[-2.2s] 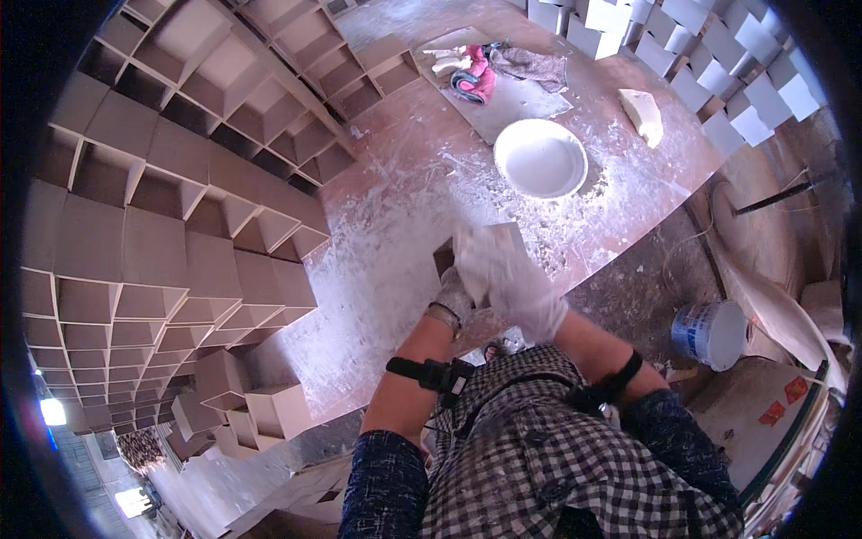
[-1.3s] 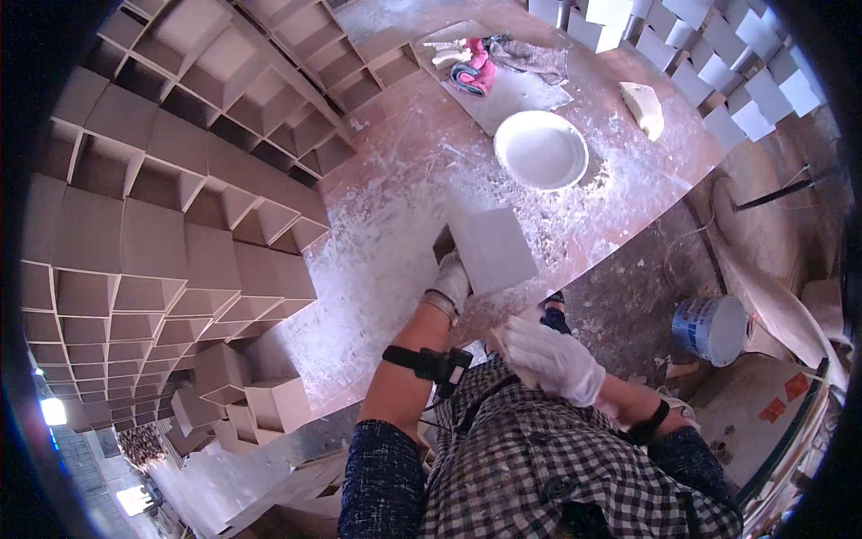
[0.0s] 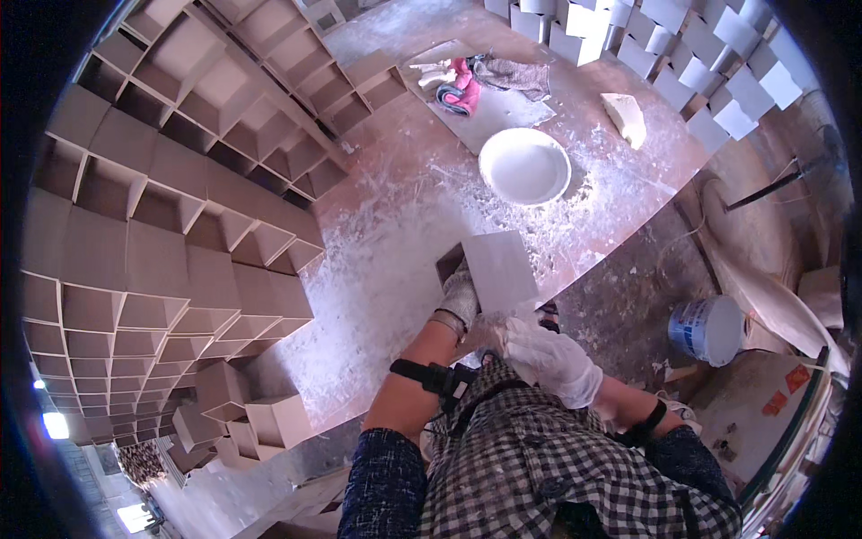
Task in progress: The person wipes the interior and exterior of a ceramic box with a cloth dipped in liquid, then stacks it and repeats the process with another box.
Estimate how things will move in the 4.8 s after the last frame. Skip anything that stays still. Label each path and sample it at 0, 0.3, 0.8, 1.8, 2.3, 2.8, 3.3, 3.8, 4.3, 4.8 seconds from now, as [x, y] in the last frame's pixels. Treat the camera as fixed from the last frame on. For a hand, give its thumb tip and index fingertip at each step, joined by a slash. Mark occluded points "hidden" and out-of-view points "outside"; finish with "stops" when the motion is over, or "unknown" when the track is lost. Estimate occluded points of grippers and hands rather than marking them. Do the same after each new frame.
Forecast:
large white-stained wiping cloth: [515, 345] [494, 268] [628, 321] [775, 172] [731, 95] [683, 66] [666, 183] [664, 174] hidden hidden
left hand: [481, 259]/[498, 264] [501, 283]/[493, 261] unknown
right hand: [516, 338]/[509, 326] [491, 296]/[479, 272] [646, 325]/[641, 304] [800, 188]/[813, 175] [791, 137]/[784, 108] [731, 67]/[718, 41] [672, 173]/[656, 152] [664, 139]/[652, 130] [665, 128]/[652, 122] [661, 126]/[650, 121]

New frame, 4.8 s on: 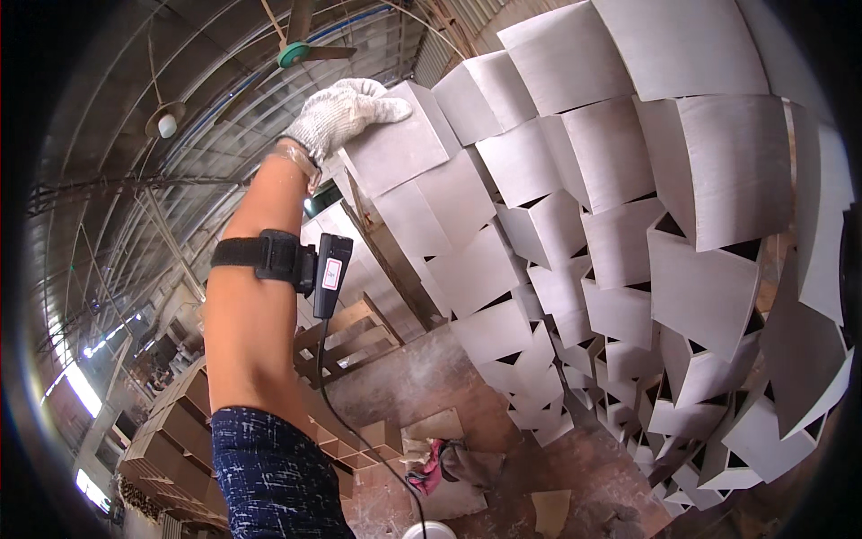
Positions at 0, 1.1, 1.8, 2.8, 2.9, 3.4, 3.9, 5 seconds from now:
white-coated open box: [400, 140] [400, 142] [357, 302] hidden hidden hidden hidden hidden
large white-stained wiping cloth: hidden [624, 526] outside [507, 467] stops
pale yellow sponge sheet: [551, 512] [551, 512] [551, 512] [551, 512] [551, 512] [573, 483] [549, 522] [482, 514]
left hand: [411, 108]/[389, 116] [405, 103]/[375, 75] [346, 523]/[332, 505] outside outside [278, 506]/[262, 482] [256, 441]/[239, 426] [256, 429]/[253, 422]
right hand: [596, 510]/[591, 502] [600, 517]/[595, 510] [550, 535]/[547, 533] [560, 525]/[565, 515] [554, 523]/[560, 505] [578, 488]/[595, 467] [564, 526]/[568, 506] outside

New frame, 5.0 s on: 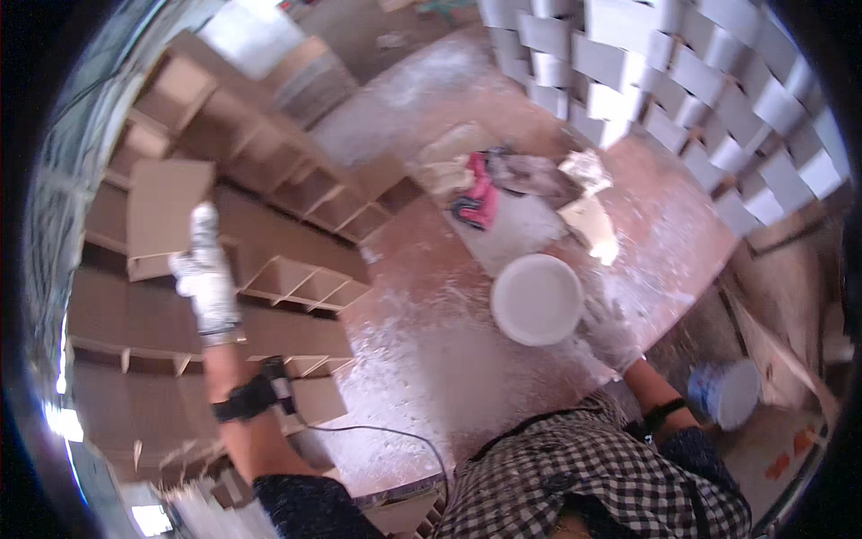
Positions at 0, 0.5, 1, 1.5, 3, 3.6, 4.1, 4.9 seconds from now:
brown open box: [170, 216] [416, 346] [506, 392] [508, 386] [505, 387] stops
small wet crumpled rag: [590, 313] [621, 295] [572, 329] [561, 298] [527, 386] [517, 370] [512, 425] [500, 430]
left hand: [231, 195]/[221, 196] [391, 390]/[400, 375] [496, 419]/[498, 405] [503, 416]/[504, 395] [488, 409]/[493, 395] [480, 409]/[494, 387] [474, 411]/[494, 392] [479, 412]/[491, 395]
right hand: [595, 332]/[592, 312] [624, 288]/[616, 280] [575, 334]/[568, 340] [562, 297]/[556, 295] [535, 379]/[531, 378] [527, 366]/[519, 355] [518, 415]/[509, 406] [508, 422]/[503, 420]

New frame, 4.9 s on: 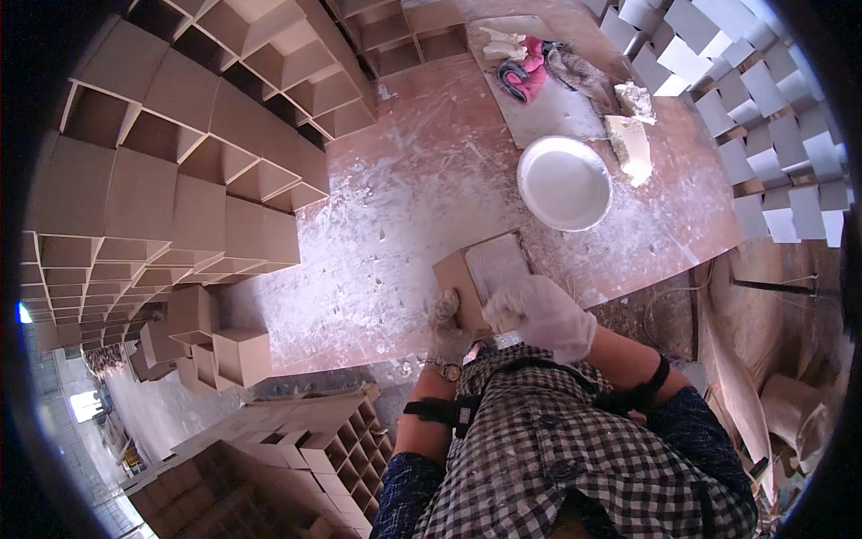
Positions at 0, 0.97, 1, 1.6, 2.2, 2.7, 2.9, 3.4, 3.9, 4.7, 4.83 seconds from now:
brown open box: [482, 279] [487, 278] [488, 278] [490, 269] [497, 264] [485, 270] [480, 278] [472, 260] stops
small wet crumpled rag: [502, 311] [532, 295] [534, 295] [531, 284] [543, 279] [516, 286] [521, 291] [515, 250] [513, 213] [513, 273] [508, 245]
left hand: [454, 299]/[466, 286] [450, 284]/[468, 268] [446, 281]/[469, 265] [449, 275]/[477, 259] [457, 260]/[477, 250] [452, 277]/[465, 256] [441, 267]/[461, 256] [426, 253]/[445, 241] [429, 245]/[450, 239] stops
right hand: [502, 310]/[496, 306] [531, 316]/[523, 310] [536, 312]/[528, 306] [538, 300]/[525, 296] [543, 308]/[540, 286] [516, 305]/[515, 293] [527, 297]/[523, 294] [520, 260]/[511, 248] [503, 238]/[496, 236] [521, 287]/[514, 283] [512, 267]/[502, 262]

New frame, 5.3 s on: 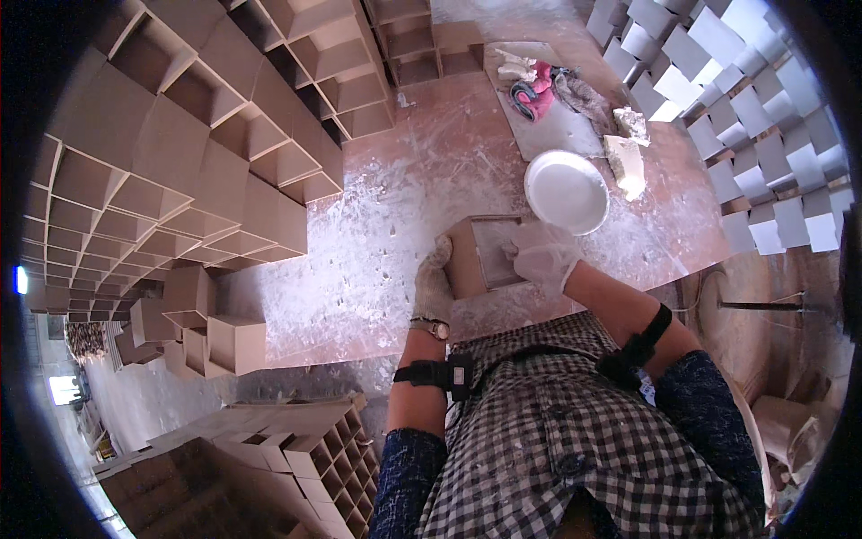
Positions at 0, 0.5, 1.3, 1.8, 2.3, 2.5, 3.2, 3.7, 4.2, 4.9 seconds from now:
brown open box: [485, 255] [488, 258] [497, 269] [494, 269] [494, 270] [493, 272] [499, 269] [487, 275] [485, 277] [498, 273]
small wet crumpled rag: [517, 247] [551, 214] [547, 258] [535, 304] [511, 258] [517, 233] [525, 286] [486, 230] [498, 239] [492, 314]
left hand: [443, 238]/[460, 234] [439, 247]/[456, 244] [449, 251]/[470, 248] [444, 255]/[467, 249] [453, 264]/[471, 255] [458, 260]/[477, 253] [454, 261]/[478, 255] [454, 266]/[476, 255] [454, 263]/[478, 254] [447, 262]/[479, 253]
right hand: [522, 255]/[516, 248] [530, 224]/[531, 226] [542, 269]/[538, 268] [540, 302]/[531, 290] [514, 261]/[515, 252] [521, 234]/[525, 229] [529, 275]/[523, 273] [485, 230]/[485, 222] [490, 234]/[489, 231] [493, 318]/[488, 308]

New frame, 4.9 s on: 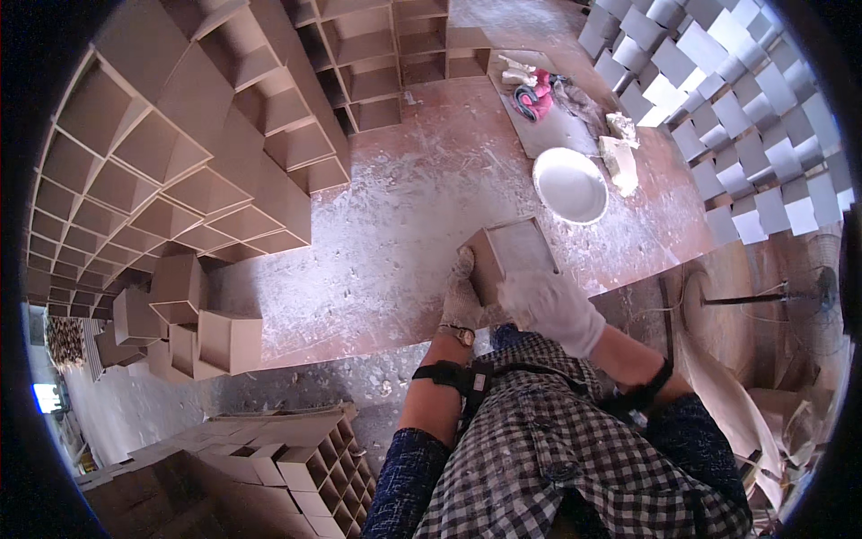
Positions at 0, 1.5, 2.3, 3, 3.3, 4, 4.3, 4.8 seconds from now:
brown open box: [509, 263] [498, 267] [467, 259] [497, 260] [508, 251] [505, 252] [510, 258] [545, 249]
small wet crumpled rag: [515, 295] [582, 299] [567, 211] [590, 194] [551, 244] [543, 217] [509, 210] [501, 266]
left hand: [461, 252]/[490, 245] [449, 256]/[467, 252] [440, 254]/[449, 251] [482, 270]/[488, 261] [501, 268]/[504, 256] [504, 256]/[507, 254] [506, 259]/[512, 252] [530, 271]/[533, 260]
right hand: [516, 299]/[510, 289] [581, 297]/[573, 295] [573, 208]/[563, 204] [582, 192]/[580, 189] [557, 261]/[549, 249] [552, 224]/[538, 206] [517, 230]/[508, 217] [506, 273]/[505, 267]

